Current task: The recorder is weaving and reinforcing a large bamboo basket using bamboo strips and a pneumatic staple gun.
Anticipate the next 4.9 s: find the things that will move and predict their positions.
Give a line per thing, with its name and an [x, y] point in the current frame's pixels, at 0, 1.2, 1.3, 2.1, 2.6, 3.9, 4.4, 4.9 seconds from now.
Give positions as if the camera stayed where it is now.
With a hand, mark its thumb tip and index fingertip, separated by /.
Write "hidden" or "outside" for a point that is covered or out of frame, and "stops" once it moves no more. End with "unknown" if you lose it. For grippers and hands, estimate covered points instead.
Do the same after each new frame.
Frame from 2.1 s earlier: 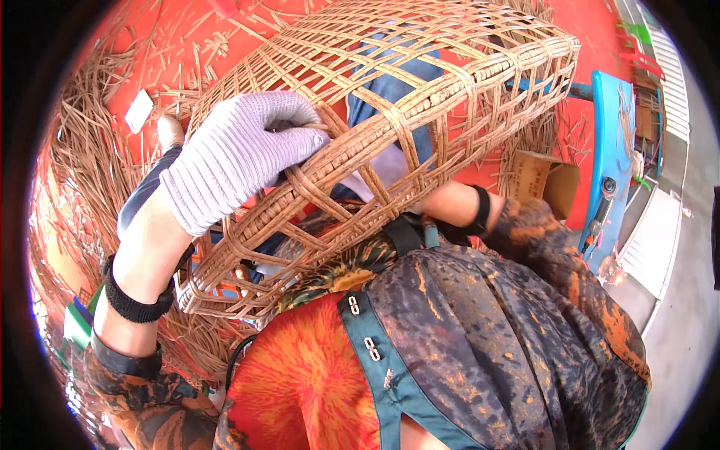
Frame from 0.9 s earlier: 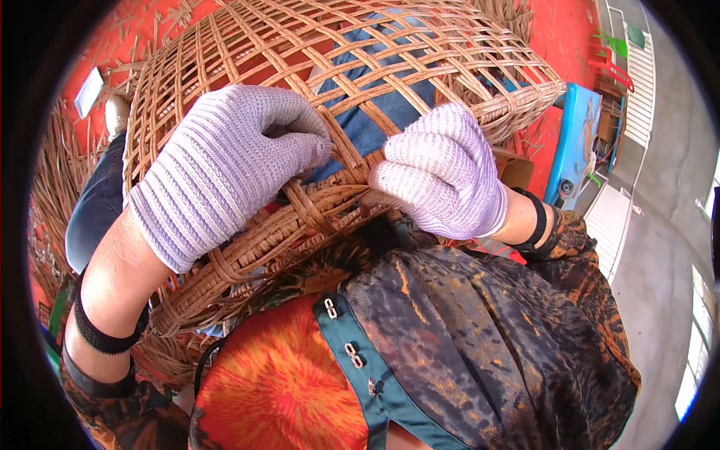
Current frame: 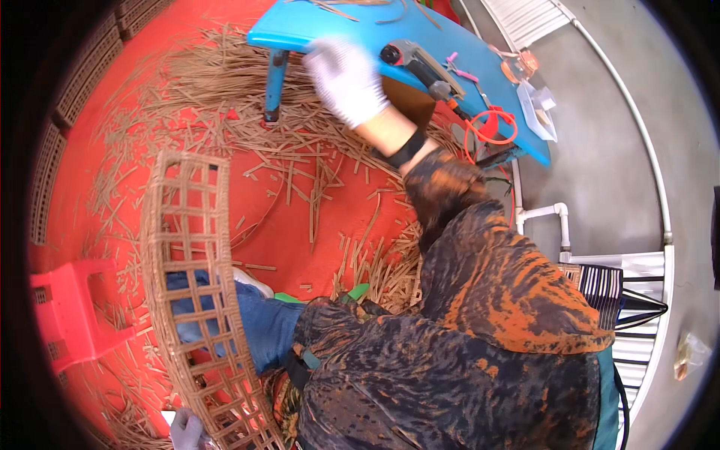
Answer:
woven bamboo basket: [202, 304] [165, 302] [164, 307] [199, 348] [195, 379] [197, 382] [201, 376] [204, 368]
red-handled scissors: hidden [520, 119] [511, 120] [336, 24] [177, 389] [176, 390] [185, 375] [207, 359]
thin brown bamboo strip: hidden hidden hidden hidden [197, 378] [204, 377] [210, 370] [203, 366]
left hand: [192, 414]/[199, 409] [176, 421]/[181, 422] [176, 425]/[180, 425] [200, 392]/[209, 398] [205, 388]/[211, 388] [215, 385]/[208, 387] [220, 380]/[212, 382] [214, 377]/[209, 376]
right hand: [321, 61]/[322, 58] [489, 81]/[499, 89] [487, 85]/[497, 92] outside [169, 360]/[172, 363] [153, 356]/[166, 362] [179, 354]/[183, 351] [224, 341]/[202, 348]

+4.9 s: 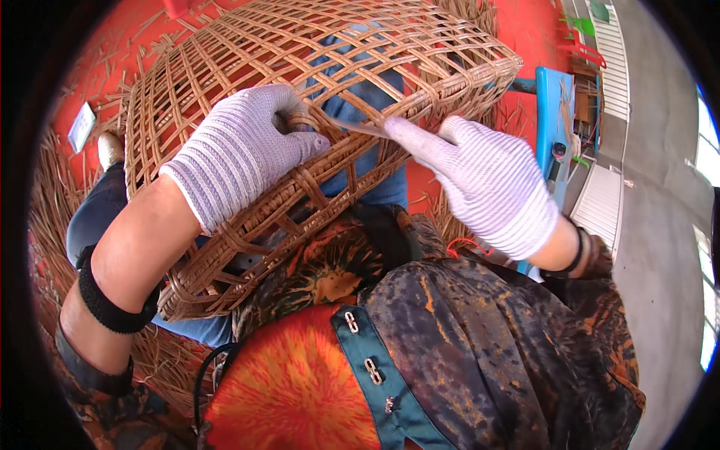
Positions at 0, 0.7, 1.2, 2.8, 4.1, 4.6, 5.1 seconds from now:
woven bamboo basket: [315, 124] [295, 125] [316, 121] [307, 122] [351, 82] [400, 99] [362, 79]
red-handled scissors: [388, 134] [399, 110] [437, 122] [470, 82] hidden [503, 20] [633, 80]
thin brown bamboo strip: [321, 121] [321, 127] [341, 127] outside hidden outside [558, 17]
right hand: [449, 161]/[404, 125] [478, 119]/[445, 108] [460, 133]/[406, 115] [428, 97]/[417, 50] [551, 33]/[532, 10] outside [614, 44]/[619, 52]

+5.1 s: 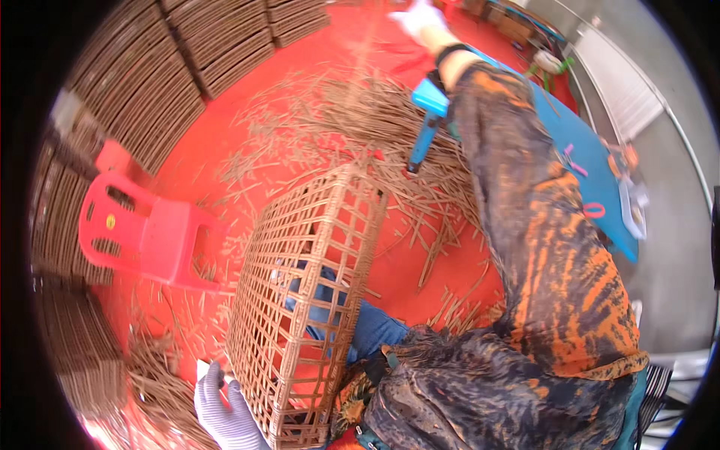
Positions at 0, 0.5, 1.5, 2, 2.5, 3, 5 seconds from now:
woven bamboo basket: [304, 304] [307, 300] [308, 302] [280, 342] [284, 340] [284, 332] [305, 337]
red-handled scissors: [428, 13] [509, 178] hidden hidden hidden hidden hidden
left hand: [228, 388]/[214, 366] [210, 421]/[208, 416] outside outside outside [321, 437]/[324, 438] [135, 437]/[129, 432]
right hand: [397, 9]/[408, 3] [509, 133]/[509, 138] [332, 176]/[321, 170] [247, 323]/[243, 326] [267, 335]/[265, 337] [265, 323]/[263, 322] [103, 258]/[112, 262]

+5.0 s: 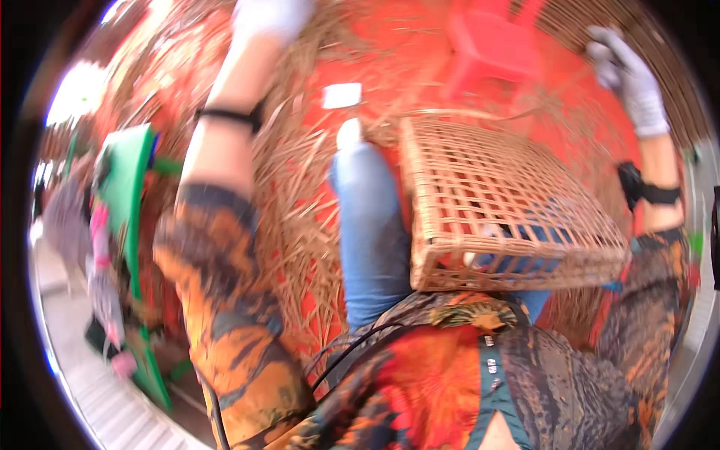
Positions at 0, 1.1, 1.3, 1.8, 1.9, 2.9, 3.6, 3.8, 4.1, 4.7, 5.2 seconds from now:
woven bamboo basket: [501, 208] [501, 208] [501, 208] [501, 208] [501, 208] [501, 208] [501, 208] [501, 208] [501, 208] [505, 247] [498, 252]
long flat bamboo strip: [472, 115] [534, 123] [506, 86] [491, 72] [529, 74] [527, 204] [557, 204] [556, 203] [571, 213] [570, 205] [559, 203]
left hand: outside [577, 76]/[578, 75] unknown
right hand: [615, 41]/[593, 36] [515, 160]/[506, 161] [536, 177]/[532, 168] [618, 167]/[614, 158] [626, 195]/[624, 185] [546, 272]/[552, 259] [580, 242]/[559, 252] [573, 243]/[557, 248] [576, 201]/[568, 204] [572, 218]/[568, 223] [560, 217]/[558, 224]

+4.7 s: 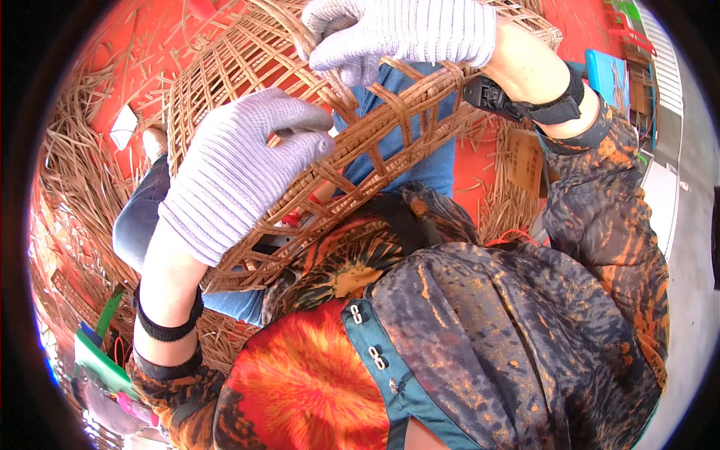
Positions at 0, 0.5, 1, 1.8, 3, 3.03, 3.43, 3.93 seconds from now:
woven bamboo basket: [332, 129] [334, 137] [338, 144] [332, 148] [334, 145] [336, 145] [342, 142] [346, 145]
long flat bamboo strip: [302, 39] [315, 40] [317, 51] [313, 63] [299, 45] [302, 46] [290, 58] [272, 55]
left hand: [316, 141]/[316, 124] [308, 125]/[328, 103] [316, 128]/[324, 108] [319, 127]/[335, 107] [321, 121]/[347, 77] [321, 121]/[347, 82] [329, 131]/[356, 111] [326, 135]/[355, 113]
right hand: [321, 53]/[330, 62] [329, 58]/[343, 66] [338, 66]/[344, 83] [344, 84]/[360, 95] [333, 99]/[325, 68] [342, 96]/[337, 69] [394, 165]/[372, 120] [393, 173]/[370, 132]

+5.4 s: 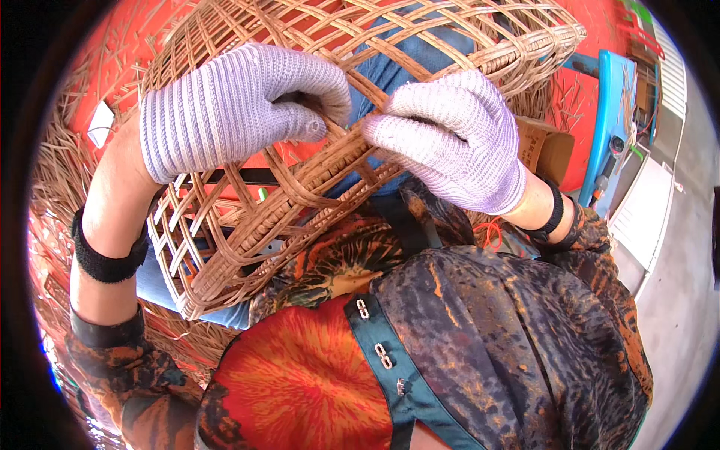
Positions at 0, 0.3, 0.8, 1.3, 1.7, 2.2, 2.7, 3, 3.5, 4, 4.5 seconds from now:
woven bamboo basket: [338, 129] [331, 102] [321, 72] [331, 72] [326, 76] [332, 74] [328, 107] [326, 113] [325, 121] [322, 122] [327, 119]
long flat bamboo strip: [270, 28] [267, 27] [261, 29] [263, 30] [262, 35] [260, 34] [262, 31] [260, 36] [280, 39] [292, 41] [285, 34]
left hand: [306, 131]/[329, 114] [309, 132]/[323, 116] [305, 144]/[322, 128] [307, 149]/[321, 133] [313, 146]/[324, 129] [311, 135]/[328, 124] [299, 135]/[330, 114] [299, 144]/[324, 125] [307, 140]/[328, 119] [333, 146]/[334, 127] [322, 145]/[343, 133]
right hand: [405, 152]/[373, 131] [392, 152]/[365, 133] [382, 158]/[351, 142] [383, 162]/[355, 147] [387, 162]/[358, 148] [392, 153]/[365, 139] [395, 163]/[367, 149] [396, 166]/[371, 153] [380, 193]/[357, 131] [395, 191]/[366, 165] [408, 192]/[370, 169]

